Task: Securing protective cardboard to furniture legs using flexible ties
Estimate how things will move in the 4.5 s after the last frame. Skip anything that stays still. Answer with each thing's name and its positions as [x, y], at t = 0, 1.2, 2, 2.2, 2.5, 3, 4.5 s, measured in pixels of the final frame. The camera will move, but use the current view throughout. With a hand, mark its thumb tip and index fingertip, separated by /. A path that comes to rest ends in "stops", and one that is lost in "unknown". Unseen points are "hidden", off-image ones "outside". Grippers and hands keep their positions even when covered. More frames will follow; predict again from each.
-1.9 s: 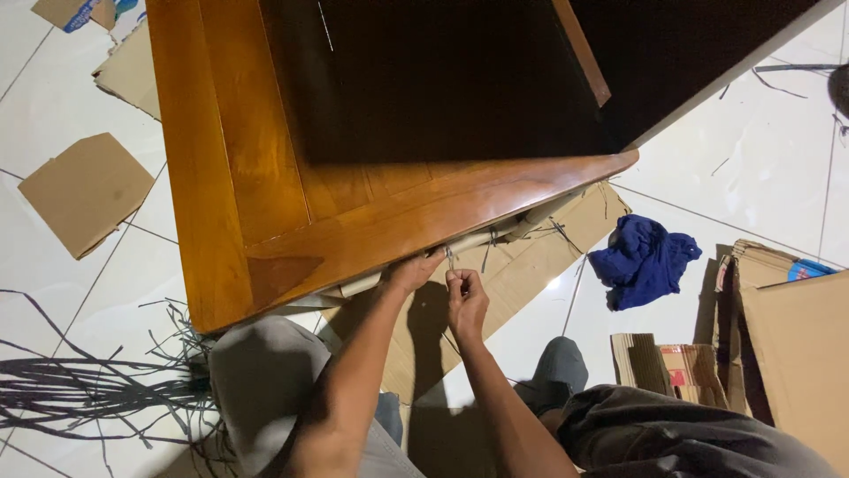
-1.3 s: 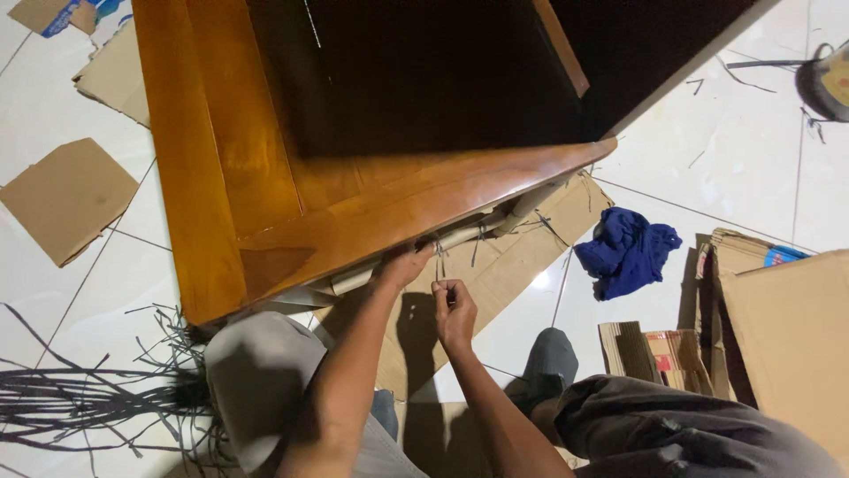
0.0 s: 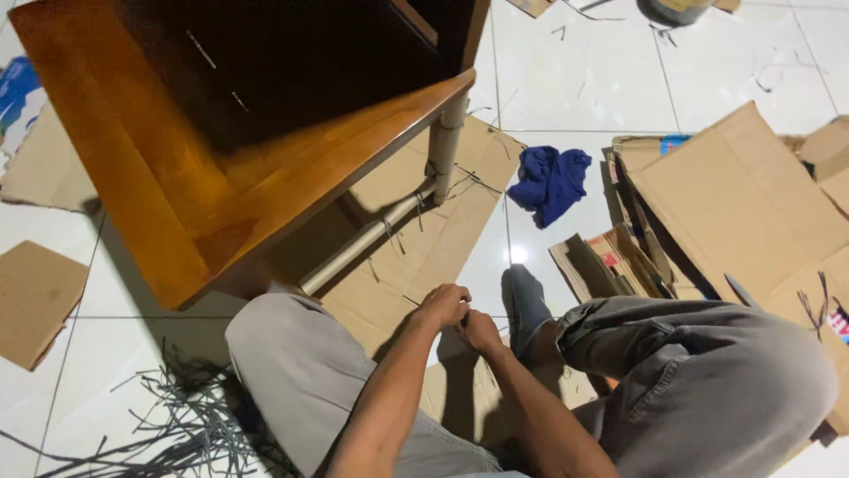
black flexible tie: hidden hidden hidden hidden hidden [280, 380] [328, 292]
left hand: [463, 306]/[468, 303] [502, 308]/[503, 307] [405, 306]/[409, 304] [374, 322]/[378, 319] [330, 346]/[332, 342] [322, 370]/[316, 372] [353, 324]/[354, 320]
right hand: [457, 324]/[462, 325] [477, 332]/[478, 329] [400, 338]/[402, 334] [373, 358]/[376, 354] [341, 371]/[343, 362] [332, 356]/[342, 347] [352, 310]/[348, 311]

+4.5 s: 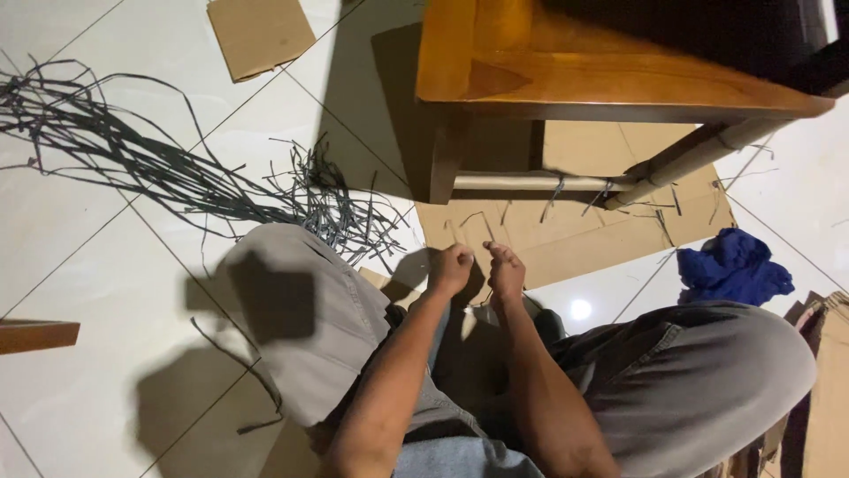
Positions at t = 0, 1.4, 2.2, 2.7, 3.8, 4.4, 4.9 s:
black flexible tie: [479, 219] [497, 229] [486, 251] [476, 252] [510, 201] [514, 200] [508, 215]
left hand: [471, 258]/[472, 257] [498, 186]/[508, 176] [504, 203]/[490, 209] [500, 197]/[489, 211] [509, 192]/[496, 190] [506, 205]/[507, 205] [496, 207]/[494, 211]
right hand: [494, 247]/[488, 245] [506, 254]/[502, 265] [507, 208]/[512, 205] [502, 205]/[506, 204] [518, 200]/[515, 208] [526, 182]/[519, 192] [526, 212]/[515, 214]

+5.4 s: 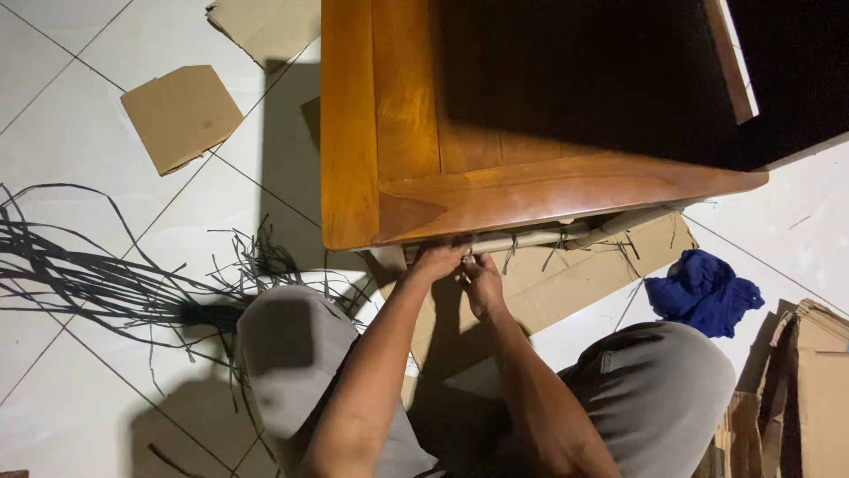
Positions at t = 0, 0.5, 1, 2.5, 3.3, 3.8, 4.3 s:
left hand: [466, 254]/[468, 249] [469, 235]/[454, 237] [451, 231]/[457, 229] [471, 250]/[460, 243] [465, 245]/[453, 238] [470, 244]/[453, 254] [452, 237]/[463, 233]
right hand: [464, 265]/[469, 245] [469, 260]/[467, 265] [467, 263]/[463, 270] [477, 251]/[475, 249] [474, 250]/[472, 250] [479, 247]/[477, 253] [477, 259]/[474, 261]

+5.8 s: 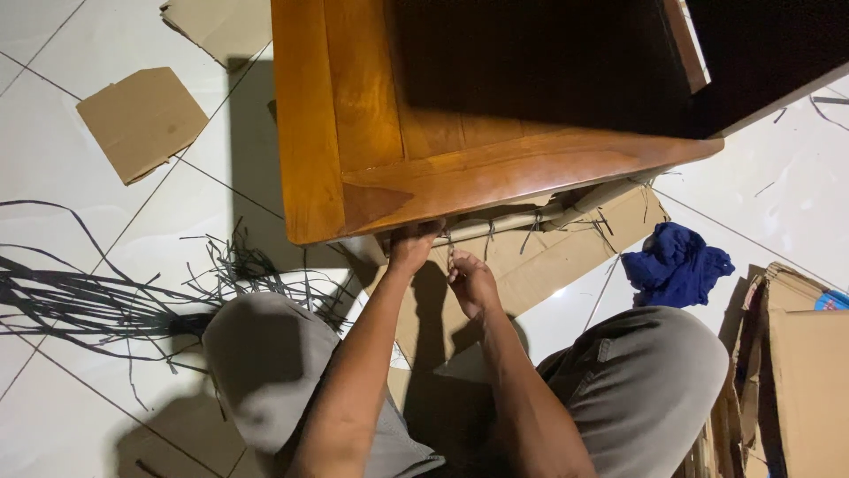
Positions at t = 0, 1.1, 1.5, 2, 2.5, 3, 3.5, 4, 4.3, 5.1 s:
left hand: [434, 230]/[438, 227] [454, 237]/[440, 246] [449, 243]/[439, 255] [454, 236]/[441, 247] [450, 242]/[436, 257] [456, 229]/[444, 244] [443, 252]/[441, 245] [439, 251]/[441, 248] [439, 247]/[439, 247] [417, 269]/[429, 255]
right hand: [454, 258]/[454, 253] [459, 244]/[457, 245] [461, 242]/[467, 241] [455, 247]/[455, 244] [455, 247]/[455, 245] [455, 248]/[456, 244] [455, 252]/[457, 252] [455, 263]/[452, 267] [456, 270]/[451, 274] [419, 315]/[421, 314]

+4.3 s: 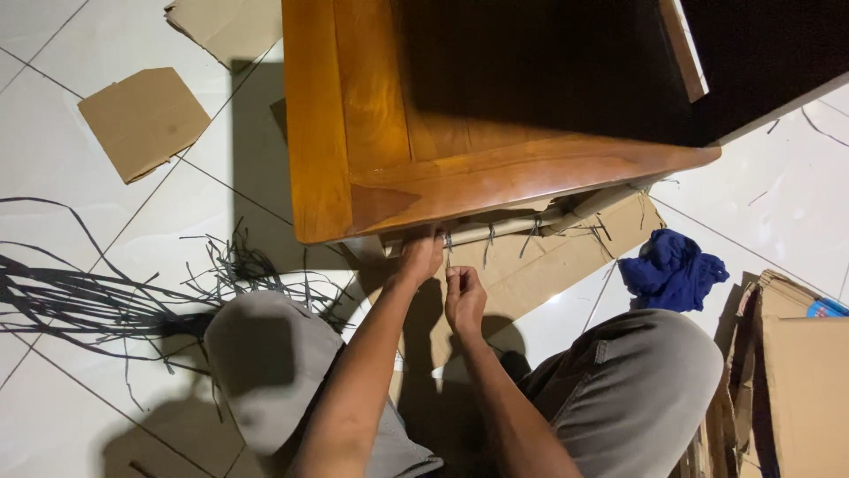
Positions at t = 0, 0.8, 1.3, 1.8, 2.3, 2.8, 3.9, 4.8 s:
black flexible tie: hidden hidden hidden [342, 297] [382, 284] [432, 281] [435, 265] [425, 270]
left hand: [436, 249]/[436, 249] [415, 271]/[427, 257] [359, 310]/[345, 299] [341, 310]/[340, 302] [385, 296]/[378, 286] [435, 313]/[429, 303] [427, 272]/[423, 263] [422, 266]/[423, 261]
right hand: [453, 272]/[449, 277] [416, 317]/[418, 316] [400, 331]/[405, 326] [399, 333]/[405, 327] [412, 303]/[412, 307] [434, 291]/[433, 293] [433, 264]/[428, 262] [424, 278]/[420, 280]

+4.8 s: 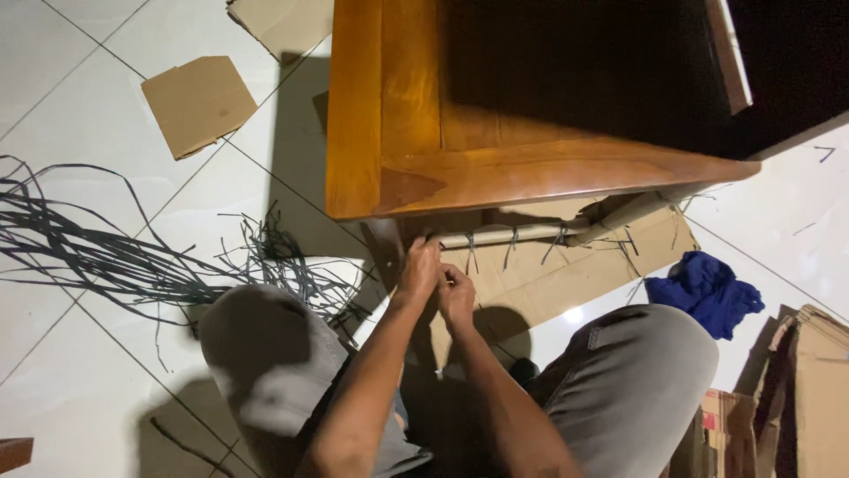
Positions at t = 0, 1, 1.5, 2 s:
right hand: [438, 269]/[433, 272] [443, 223]/[443, 228] [477, 239]/[464, 248] [444, 257]/[450, 245]

